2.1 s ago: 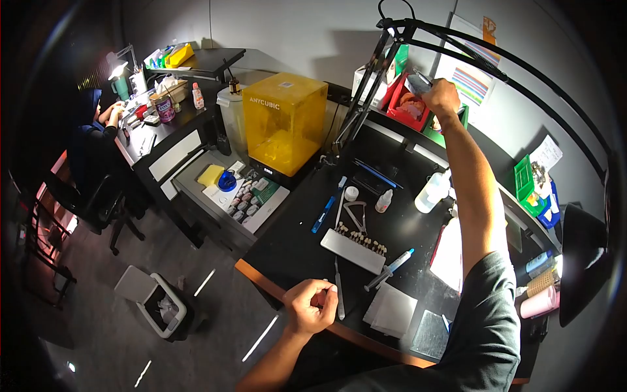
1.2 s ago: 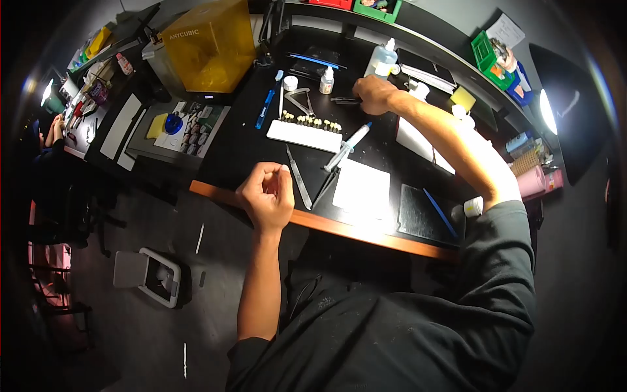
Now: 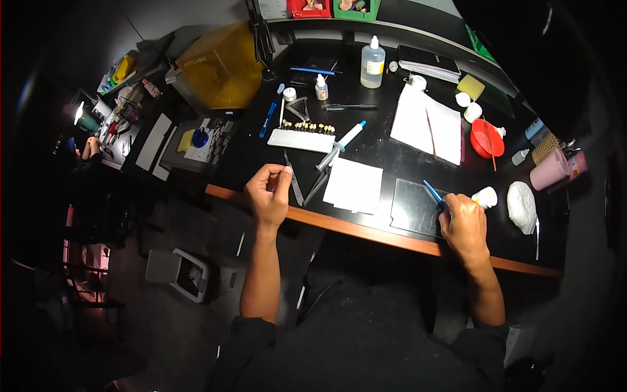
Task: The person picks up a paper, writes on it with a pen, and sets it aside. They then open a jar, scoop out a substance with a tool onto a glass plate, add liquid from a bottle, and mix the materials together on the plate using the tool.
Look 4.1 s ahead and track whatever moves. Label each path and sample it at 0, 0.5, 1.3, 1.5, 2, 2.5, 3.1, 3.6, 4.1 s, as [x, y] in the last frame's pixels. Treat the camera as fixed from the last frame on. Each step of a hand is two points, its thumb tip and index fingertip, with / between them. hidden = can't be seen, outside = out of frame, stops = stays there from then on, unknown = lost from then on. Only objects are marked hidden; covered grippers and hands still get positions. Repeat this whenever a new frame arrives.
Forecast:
blue spatula: [436, 196] [440, 211] [505, 226] [453, 221] [421, 210] [447, 182] [425, 219] [413, 222] [417, 222]
white flip-top jar with yellow label: [485, 198] [485, 198] [482, 202] [445, 206] [416, 198] [424, 210] [402, 211] [407, 214] [403, 209]
left hand: [287, 168]/[288, 175] [329, 164]/[328, 170] [485, 216]/[491, 188] [454, 219]/[456, 186] [423, 204]/[424, 174] [435, 218]/[425, 169] [412, 225]/[402, 195] [414, 228]/[409, 198] [411, 222]/[403, 192]
right hand: [446, 213]/[451, 208] [454, 226]/[455, 213] [487, 223]/[500, 210] [455, 213]/[460, 197] [423, 200]/[426, 192] [440, 176]/[442, 182] [453, 228]/[450, 219] [441, 224]/[437, 223] [441, 223]/[436, 219]

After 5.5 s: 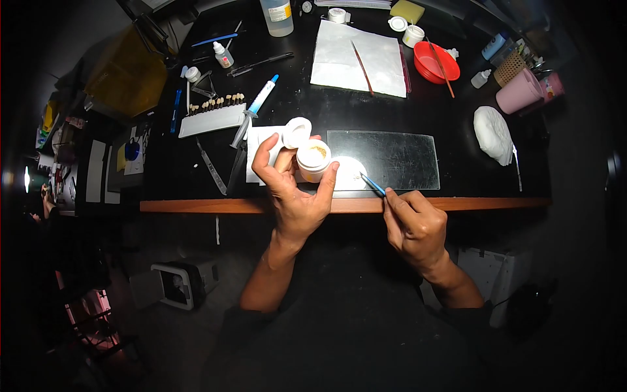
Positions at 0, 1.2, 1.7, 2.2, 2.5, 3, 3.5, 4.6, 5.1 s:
blue spatula: [376, 187] [389, 175] [388, 174] [397, 177] stops
white flip-top jar with yellow label: [313, 160] hidden hidden [298, 93] stops
large clear bottle with yellow label: [277, 14] [277, 14] [277, 14] [277, 14] [281, 2] [152, 115] [158, 174] [171, 163] [173, 159]
small white bottle cap: outside outside outside outside outside [110, 96] [126, 165] [136, 149] [140, 146]
left hand: [334, 163]/[286, 133] [312, 92]/[301, 86] [313, 98]/[300, 85] [286, 24]/[255, 11] [297, 7]/outside [157, 103]/[138, 95] [131, 160]/[124, 142] [143, 141]/[133, 144] [142, 141]/[135, 142]
right hand: [387, 203]/[387, 190] [401, 183]/[400, 174] stops

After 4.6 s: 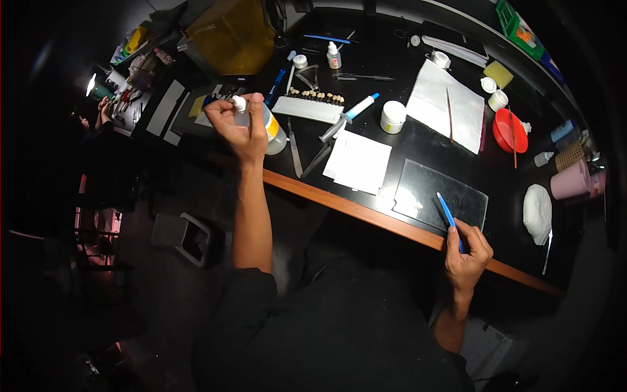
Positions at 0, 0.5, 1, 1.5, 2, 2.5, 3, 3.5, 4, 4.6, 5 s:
blue spatula: [449, 215] [448, 216] [448, 217] [447, 215] [442, 219] [433, 221] [437, 221] [438, 224] [438, 222] [433, 222] [429, 222]
large clear bottle with yellow label: [264, 129] [267, 127] [268, 126] [266, 124] [266, 124] [262, 122] [368, 204] [390, 203] [396, 203] [385, 202] [382, 204]
small white bottle cap: [239, 103] [243, 101] [237, 100] [318, 155] [336, 170] stops
left hand: [247, 99]/[236, 97] [246, 98]/[238, 96] [248, 95]/[237, 95] [316, 157]/[309, 146] [288, 151]/[257, 143] [281, 123]/[252, 106] [356, 220]/[375, 174] [371, 218]/[392, 181] [371, 213]/[393, 181] [369, 215]/[387, 179] [366, 217]/[381, 183]
right hand: [454, 226]/[456, 219] [454, 227]/[456, 220] [454, 228]/[456, 220] [453, 227]/[456, 220] [449, 230]/[452, 223] [442, 232]/[444, 225] [447, 232]/[448, 225] [446, 233]/[447, 226] [446, 230]/[447, 223] [441, 235]/[443, 226] [436, 240]/[439, 228]

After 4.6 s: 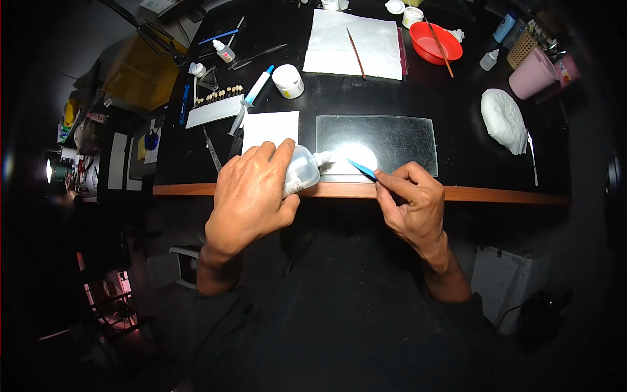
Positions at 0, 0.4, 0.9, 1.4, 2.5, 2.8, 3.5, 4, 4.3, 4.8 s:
large clear bottle with yellow label: [298, 171] [297, 173] [310, 171] [318, 167] [296, 191] [303, 198] [306, 199] stops
left hand: [285, 190]/[288, 147] [285, 193]/[285, 153] [288, 187]/[290, 163] [290, 185]/[296, 151] [310, 215]/[303, 166] [313, 221]/[310, 175] [317, 222]/[312, 176] stops

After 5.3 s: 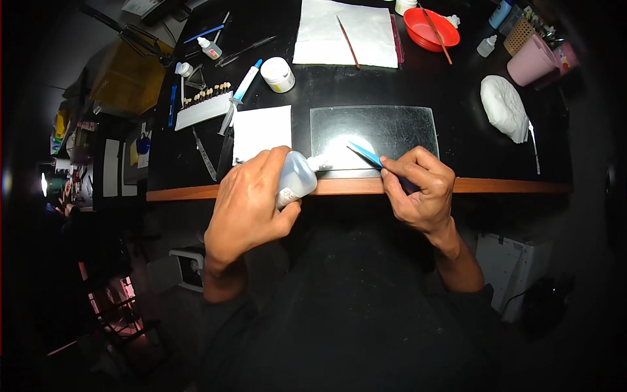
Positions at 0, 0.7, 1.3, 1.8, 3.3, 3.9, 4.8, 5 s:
blue spatula: [370, 157] [373, 157] [374, 156] [372, 154] [353, 164] stops
large clear bottle with yellow label: [294, 177] [311, 168] [307, 166] [153, 169] [167, 154] stops
left hand: [292, 202]/[291, 156] [289, 186]/[284, 164] [289, 184]/[284, 160] [168, 163]/[140, 146] [320, 182]/[320, 165] [320, 182]/[319, 165] unknown
right hand: [386, 168]/[384, 159] [387, 169]/[385, 157] [388, 168]/[385, 156] [388, 164]/[383, 153] [371, 181]/[363, 168] [374, 178]/[369, 166] [371, 175]/[365, 164] [376, 173]/[367, 162]

